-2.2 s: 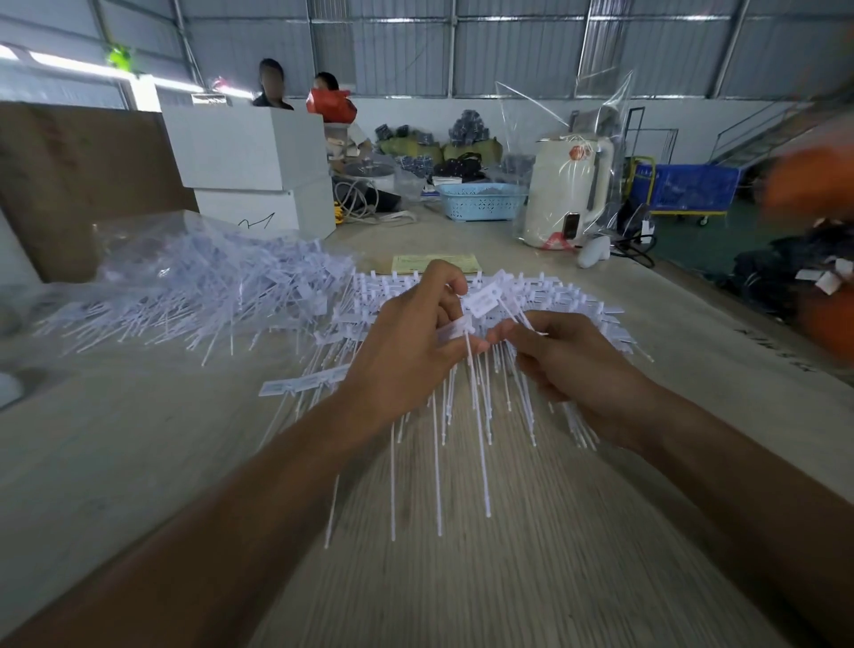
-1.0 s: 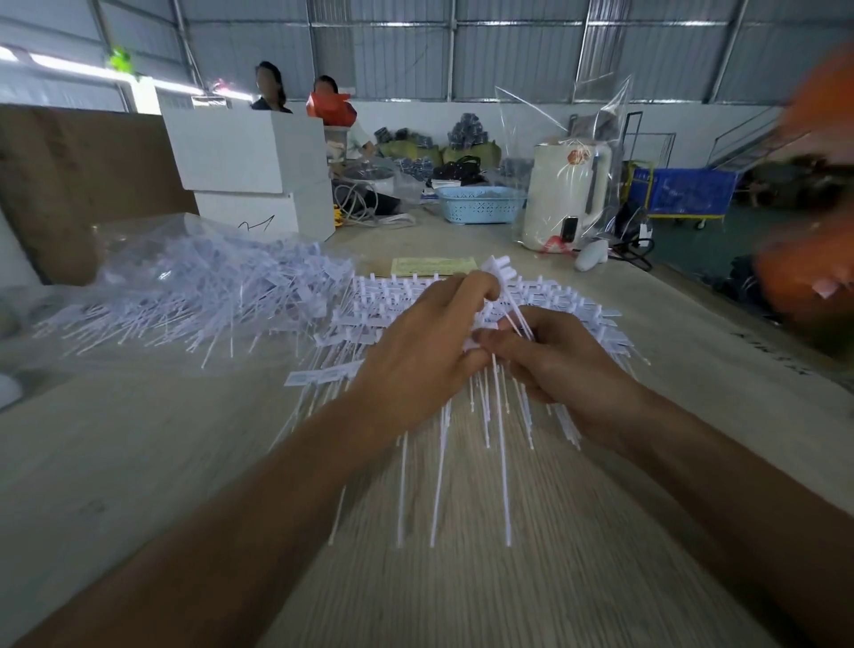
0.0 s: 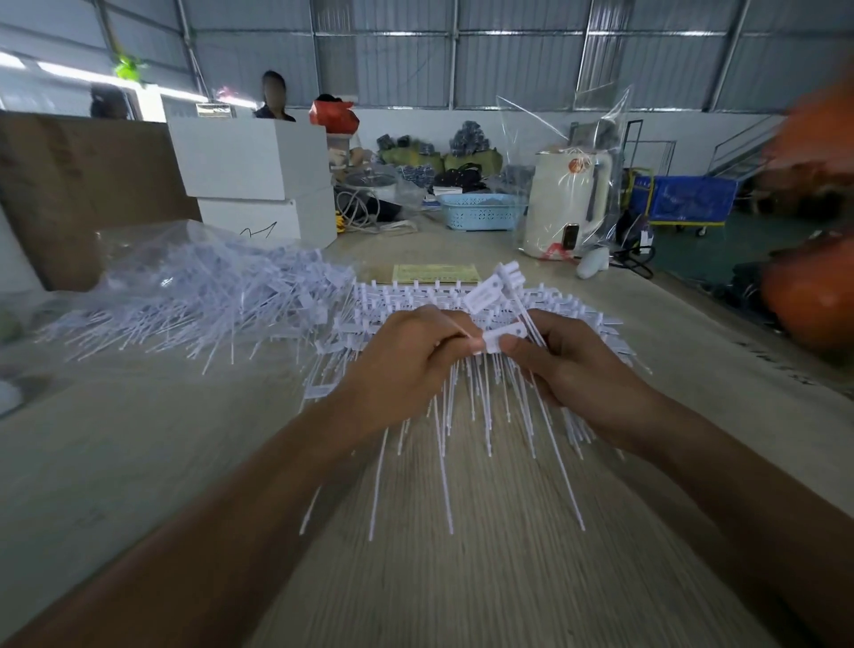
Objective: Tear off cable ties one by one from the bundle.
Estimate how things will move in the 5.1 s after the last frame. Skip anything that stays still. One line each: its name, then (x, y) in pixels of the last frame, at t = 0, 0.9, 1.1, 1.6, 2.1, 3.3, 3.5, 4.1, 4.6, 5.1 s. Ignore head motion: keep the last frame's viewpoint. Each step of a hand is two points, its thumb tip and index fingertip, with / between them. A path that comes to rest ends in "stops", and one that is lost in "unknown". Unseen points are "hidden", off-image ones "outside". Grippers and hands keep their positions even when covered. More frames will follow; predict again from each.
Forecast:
short strip of white cable ties: (416, 358) (415, 361) (414, 362) (401, 371) (409, 370) (433, 357) (432, 358) (430, 360) (427, 359) (435, 364)
bunch of loose white cable ties: (527, 323) (525, 326) (524, 329) (520, 334) (523, 341) (531, 327) (530, 328) (529, 329) (528, 324) (538, 319)
left hand: (477, 335)/(475, 347) (477, 336)/(485, 342) (466, 335)/(487, 333) (475, 344)/(472, 332) (486, 358)/(495, 334) (472, 331)/(477, 320) (470, 333)/(477, 324) (473, 344)/(480, 332) (460, 318)/(474, 319) (487, 357)/(475, 319)
right hand: (500, 331)/(495, 349) (514, 330)/(532, 367) (516, 332)/(532, 371) (487, 325)/(493, 367) (485, 340)/(517, 377) (504, 331)/(508, 360) (501, 333)/(510, 365) (502, 329)/(500, 363) (512, 323)/(524, 368) (523, 321)/(514, 349)

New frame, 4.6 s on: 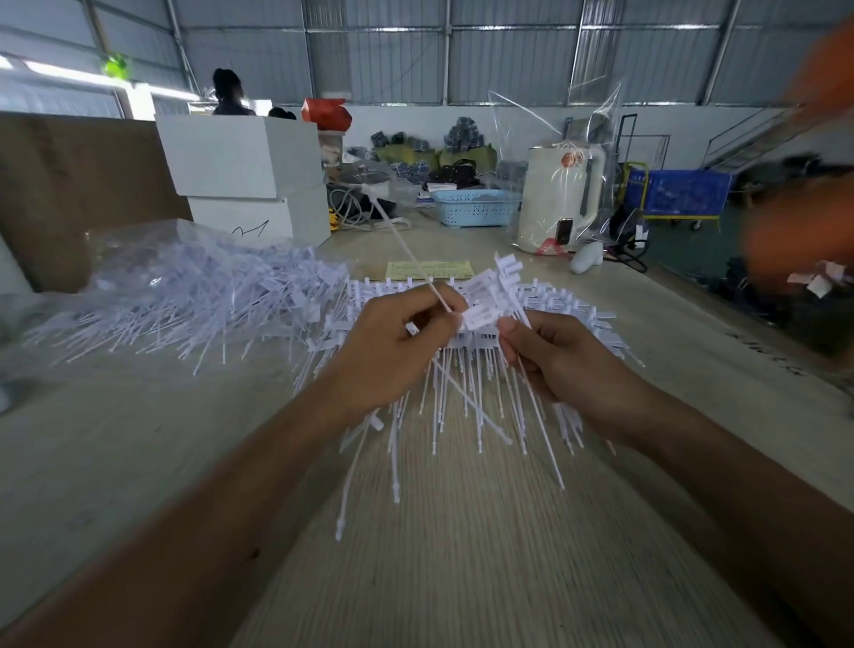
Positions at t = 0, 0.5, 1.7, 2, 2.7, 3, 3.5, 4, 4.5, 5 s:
short strip of white cable ties: (416, 354) (425, 359) (436, 345) (440, 349) (438, 352) (441, 348) (438, 349) (434, 369) (446, 347) (458, 344)
bunch of loose white cable ties: (518, 317) (529, 312) (518, 319) (517, 322) (515, 320) (521, 316) (516, 320) (509, 342) (533, 314) (522, 327)
left hand: (450, 312)/(463, 313) (477, 351)/(464, 313) (470, 333)/(465, 311) (462, 345)/(468, 340) (462, 337)/(463, 348) (465, 335)/(468, 340) (463, 326)/(459, 344) (458, 357)/(458, 365) (465, 341)/(484, 302) (481, 349)/(488, 331)
right hand: (501, 317)/(514, 361) (513, 314)/(505, 343) (492, 317)/(494, 350) (491, 324)/(488, 351) (489, 321)/(492, 354) (493, 318)/(484, 337) (498, 321)/(516, 367) (497, 348)/(526, 375) (515, 312)/(524, 352) (484, 328)/(498, 358)

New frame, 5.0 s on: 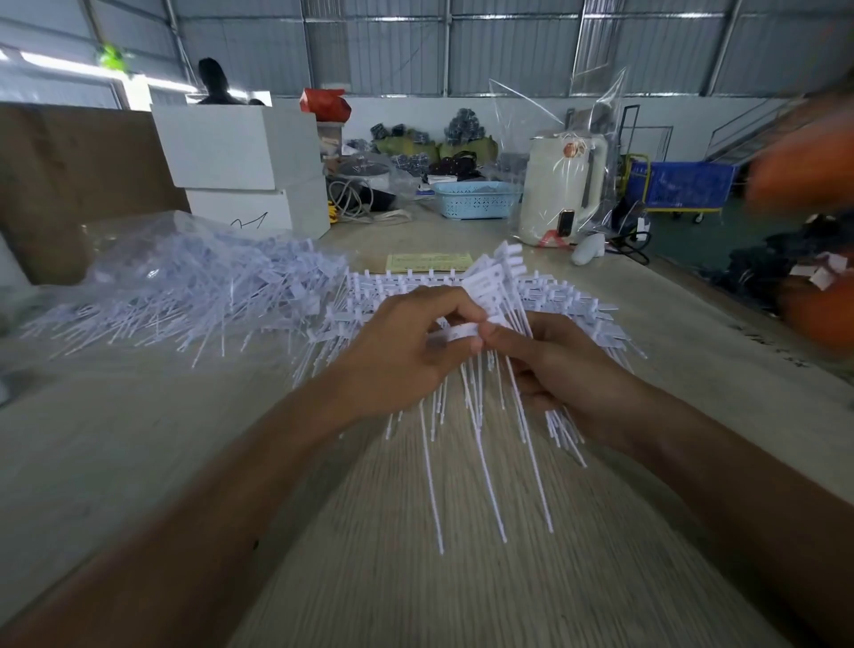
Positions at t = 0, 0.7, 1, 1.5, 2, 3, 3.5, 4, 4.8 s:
short strip of white cable ties: (454, 335) (455, 330) (456, 330) (458, 325) (425, 308) (437, 317) (443, 315) (448, 324) (462, 312)
bunch of loose white cable ties: (518, 318) (516, 306) (518, 305) (524, 305) (506, 309) (510, 314) (502, 320) (500, 322) (524, 306)
left hand: (477, 340)/(484, 323) (459, 324)/(466, 315) (461, 328)/(465, 326) (462, 331)/(469, 316) (444, 301)/(449, 296) (458, 319)/(461, 298) (458, 319)/(459, 296) (461, 327)/(475, 295) (449, 318)/(454, 293)
right hand: (480, 320)/(494, 350) (488, 310)/(471, 317) (487, 317)/(468, 316) (492, 311)/(480, 320) (487, 309)/(507, 353) (496, 312)/(495, 343) (484, 321)/(481, 353) (470, 320)/(466, 353) (496, 294)/(491, 329)

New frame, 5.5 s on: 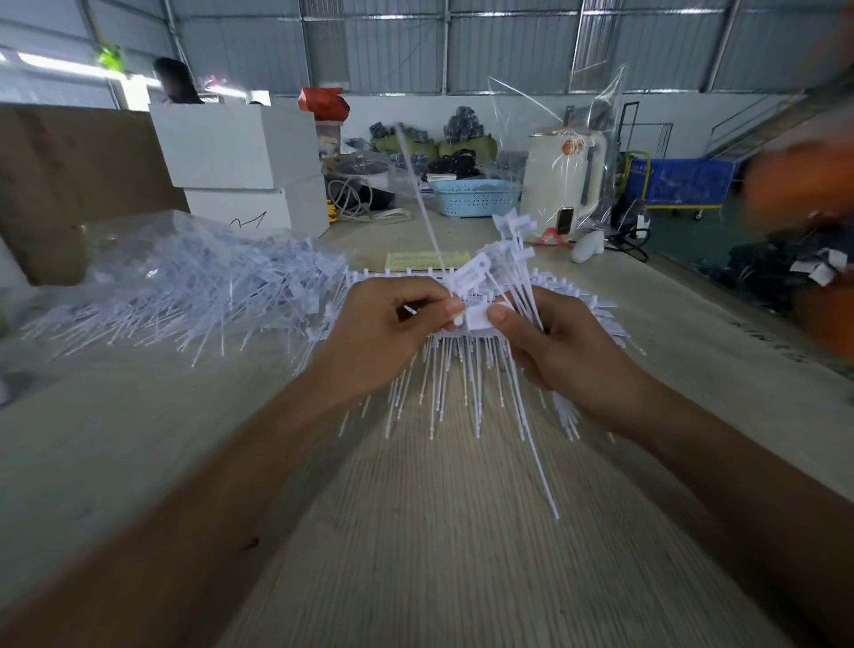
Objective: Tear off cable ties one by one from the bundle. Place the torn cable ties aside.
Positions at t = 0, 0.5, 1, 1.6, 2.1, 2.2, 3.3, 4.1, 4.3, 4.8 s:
short strip of white cable ties: (464, 318) (464, 301) hidden hidden hidden hidden hidden hidden hidden hidden
bunch of loose white cable ties: (523, 302) (526, 294) (527, 303) (511, 324) (505, 318) (498, 321) (490, 317) (550, 290) (540, 290) (410, 281)
left hand: (453, 302)/(460, 315) (447, 279)/(448, 310) (418, 265)/(444, 260) (478, 320)/(460, 298) (465, 301)/(453, 296) (458, 296)/(442, 281) (465, 283)/(455, 280) (522, 319)/(515, 349) (531, 340)/(540, 380) (410, 324)/(439, 326)
right hand: (493, 304)/(508, 332) (492, 301)/(516, 328) (497, 304)/(503, 335) (481, 323)/(480, 347) (465, 328)/(459, 340) (458, 334)/(455, 348) (467, 322)/(482, 363) (536, 272)/(517, 305) (524, 279)/(494, 317) (391, 272)/(382, 309)

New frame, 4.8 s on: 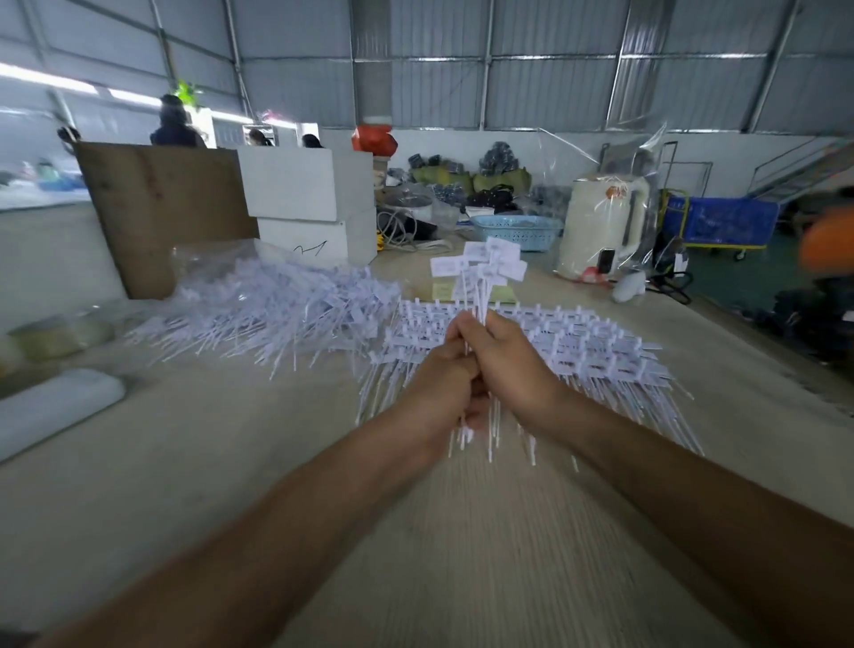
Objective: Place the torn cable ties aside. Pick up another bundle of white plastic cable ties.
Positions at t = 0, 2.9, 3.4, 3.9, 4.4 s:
bunch of loose white cable ties: (476, 318) (336, 294) hidden hidden hidden
long strip of white cable ties: (514, 366) (514, 366) (514, 366) (522, 363) (539, 364)
left hand: (474, 356)/(500, 360) (321, 293)/(334, 284) (413, 305)/(422, 306) (402, 352)/(402, 345) (414, 351)/(421, 348)
right hand: (460, 309)/(449, 341) (346, 276)/(334, 250) (576, 338)/(564, 338) (650, 373)/(641, 371) (668, 350)/(665, 330)

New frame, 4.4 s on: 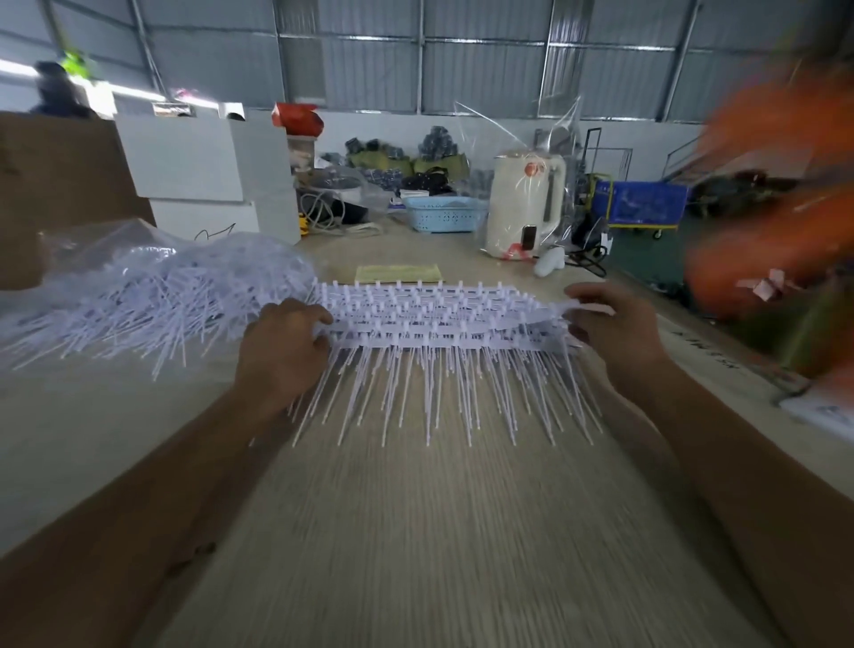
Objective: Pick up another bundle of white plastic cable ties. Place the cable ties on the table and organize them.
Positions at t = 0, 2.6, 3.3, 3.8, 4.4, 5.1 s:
long strip of white cable ties: (447, 337) (412, 269) (396, 336) (369, 335) (361, 336) (325, 373)
left hand: (319, 332)/(329, 329) (290, 217)/(283, 195) (419, 290)/(426, 278) (454, 339)/(460, 321) (428, 343)/(444, 328) (455, 340)/(449, 333)
right hand: (571, 315)/(566, 294) (532, 323)/(530, 323) (503, 350)/(490, 338) (494, 340)/(489, 355) (471, 323)/(467, 336) (475, 332)/(468, 335)

